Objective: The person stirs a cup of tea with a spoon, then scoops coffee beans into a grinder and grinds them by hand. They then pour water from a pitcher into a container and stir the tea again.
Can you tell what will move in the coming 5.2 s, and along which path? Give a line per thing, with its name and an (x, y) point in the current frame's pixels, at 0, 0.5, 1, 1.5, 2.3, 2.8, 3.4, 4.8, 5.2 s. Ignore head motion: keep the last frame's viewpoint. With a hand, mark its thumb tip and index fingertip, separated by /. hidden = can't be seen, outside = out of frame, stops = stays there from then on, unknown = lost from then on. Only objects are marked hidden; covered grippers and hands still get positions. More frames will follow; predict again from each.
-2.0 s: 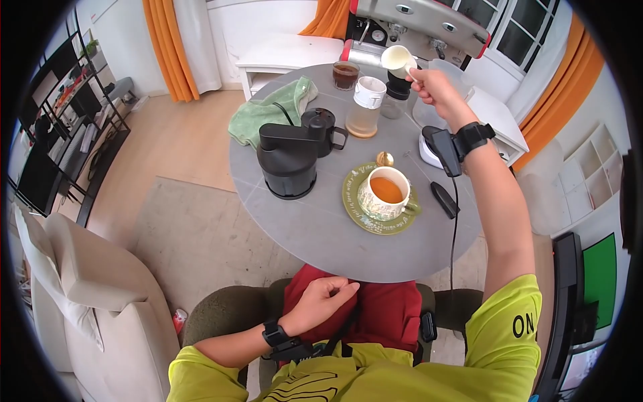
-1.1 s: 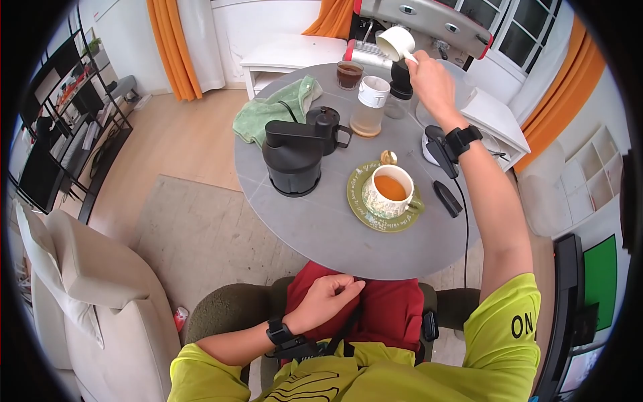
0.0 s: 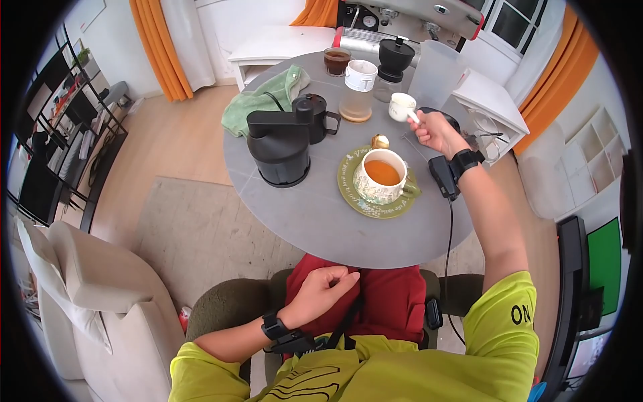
small white milk jug with handle: (402, 107) (394, 115) stops
black gooseneck kettle: (310, 117) (310, 117) (310, 117) (310, 115) (407, 46) (469, 103) (469, 126) (451, 96) (448, 94)
left hand: (357, 277)/(340, 290) (353, 274)/(337, 288) (352, 273)/(338, 288) (353, 274)/(336, 289) (359, 281)/(340, 294) (366, 291)/(343, 301) (374, 304)/(349, 315) (373, 301)/(348, 309) (371, 298)/(345, 307)
right hand: (417, 113)/(411, 120) (410, 122)/(405, 134) (361, 100)/(364, 108) (326, 117)/(332, 124) (457, 45)/(455, 57) (507, 103)/(502, 111) (495, 104)/(501, 120) (457, 74)/(455, 74) (447, 67)/(450, 69)

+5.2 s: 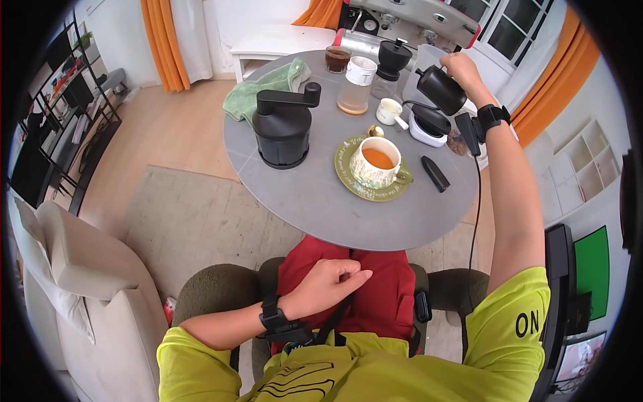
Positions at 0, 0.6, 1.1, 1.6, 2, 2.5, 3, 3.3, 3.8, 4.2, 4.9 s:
black gooseneck kettle: (441, 89) (435, 88) (449, 82) (359, 47) (325, 86) (322, 99) (319, 104) stops
black handheld milk frother: (435, 174) (435, 174) (435, 174) (435, 174) (435, 174) (435, 174) (435, 174) (435, 174) (435, 174) (436, 170) (467, 154)
left hand: (368, 273)/(342, 283) (363, 267)/(338, 279) (362, 265)/(339, 277) (360, 264)/(338, 277) (356, 257)/(333, 271) (348, 246)/(328, 260) (347, 246)/(328, 261) (346, 245)/(329, 259) (286, 190)/(281, 185) (296, 208)/(289, 192) (297, 208)/(294, 190)
right hand: (442, 65)/(444, 68) (432, 61)/(438, 68) (471, 67)/(472, 73) (394, 40)/(390, 46) (351, 76)/(348, 76) (344, 90)/(342, 90) (342, 100)/(339, 99) (344, 101)/(343, 104) (437, 137)/(436, 136) (436, 183)/(446, 173) (471, 160)/(462, 156)

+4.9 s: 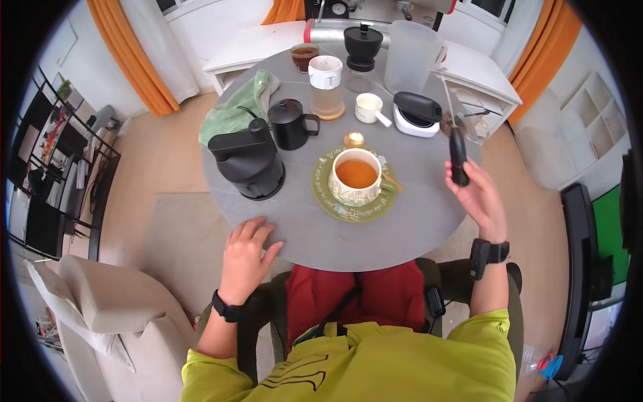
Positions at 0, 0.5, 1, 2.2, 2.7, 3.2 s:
black handheld milk frother: (458, 155) (428, 128) (429, 98) (341, 26) (335, 21) (333, 23)
right hand: (464, 162)/(453, 156) (427, 123)/(417, 116) (425, 101)/(427, 80) (359, 27)/(341, 19) (349, 14)/(332, 13) (348, 14)/(334, 15)

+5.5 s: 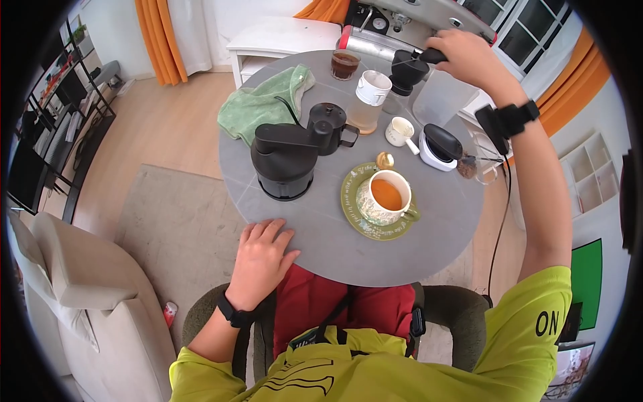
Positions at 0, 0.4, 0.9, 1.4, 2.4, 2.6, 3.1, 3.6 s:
small white milk jug with handle: (400, 132) (400, 132) (400, 132) (400, 132) (400, 132) (400, 131) (420, 97) (409, 65)
black handheld milk frother: (435, 55) (471, 130) (451, 209) (448, 215) hidden hidden (446, 222) (446, 222)
right hand: (441, 64)/(434, 47) (464, 134)/(465, 122) (443, 212)/(450, 201) (440, 219)/(450, 209) (424, 140)/(416, 154) (415, 140)/(408, 154) (430, 112)/(421, 114) (412, 82)/(408, 88)

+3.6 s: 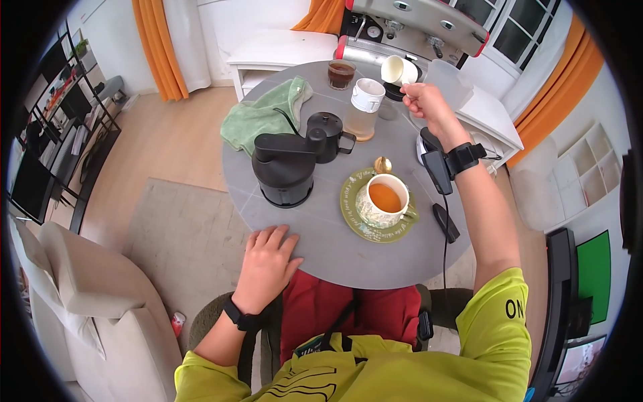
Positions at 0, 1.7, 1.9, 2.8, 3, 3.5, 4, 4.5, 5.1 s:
small white milk jug with handle: (399, 70) (377, 73) (386, 58) (415, 95) (406, 127) (401, 138) stops
right hand: (403, 86)/(400, 92) (395, 92)/(401, 90) (400, 82)/(406, 80) (424, 108)/(414, 113) (418, 140)/(411, 144) (411, 150)/(404, 156) (431, 146)/(423, 153) (459, 224)/(446, 228) (451, 229)/(439, 237)

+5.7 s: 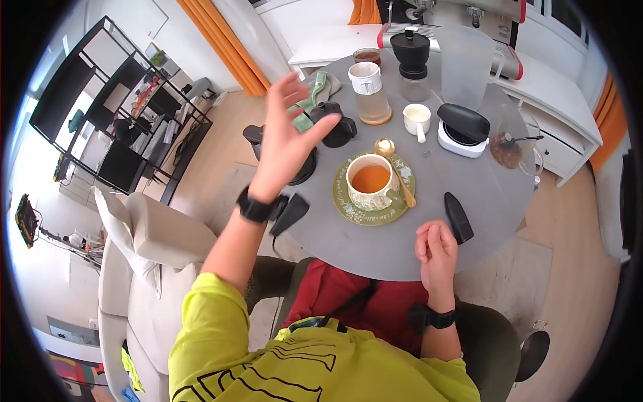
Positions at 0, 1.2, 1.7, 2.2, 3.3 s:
white filter cup: (365, 78) (368, 68) (412, 92) (418, 104) (418, 104)
left hand: (336, 119)/(297, 75) (375, 82)/(356, 49) (417, 105)/(413, 69) (420, 115)/(415, 80) (379, 110)/(361, 74)

